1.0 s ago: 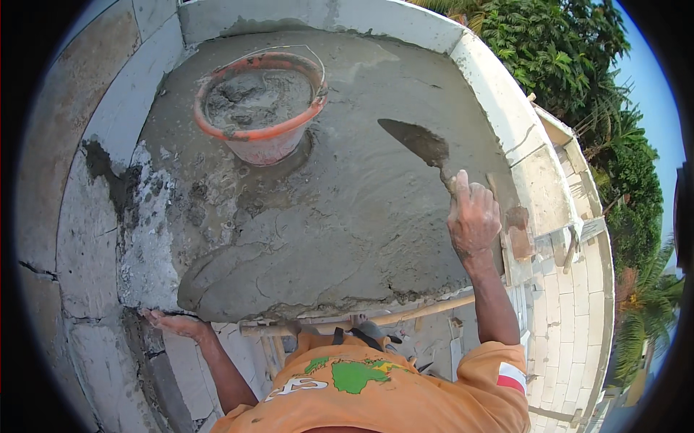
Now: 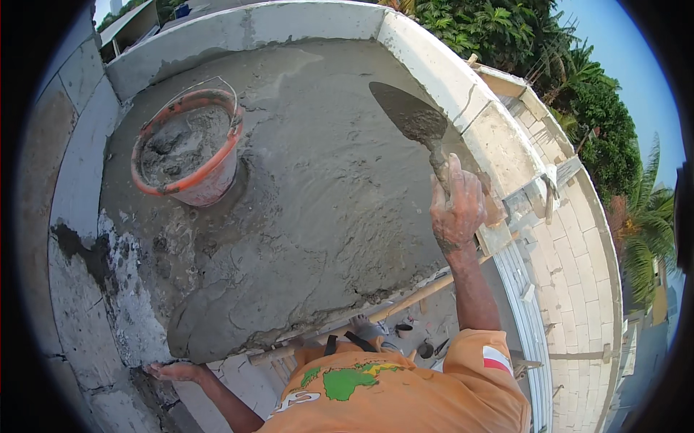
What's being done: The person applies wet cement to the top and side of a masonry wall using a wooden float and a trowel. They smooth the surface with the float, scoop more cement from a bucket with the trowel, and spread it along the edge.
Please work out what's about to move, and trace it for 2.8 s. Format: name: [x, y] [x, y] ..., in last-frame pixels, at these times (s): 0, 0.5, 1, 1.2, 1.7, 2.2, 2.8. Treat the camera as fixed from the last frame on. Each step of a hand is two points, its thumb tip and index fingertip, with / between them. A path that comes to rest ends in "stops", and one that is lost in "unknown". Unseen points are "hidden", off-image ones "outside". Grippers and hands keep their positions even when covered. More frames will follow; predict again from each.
pointed metal trowel: [420, 122] [402, 163] [467, 134] [472, 147] [471, 145] [433, 129] [355, 183]
right hand: [435, 186]/[442, 160] [427, 209]/[436, 185] [481, 159]/[492, 152] [489, 166]/[496, 158] [488, 158]/[494, 154] [442, 139]/[445, 128] [370, 202]/[377, 174]

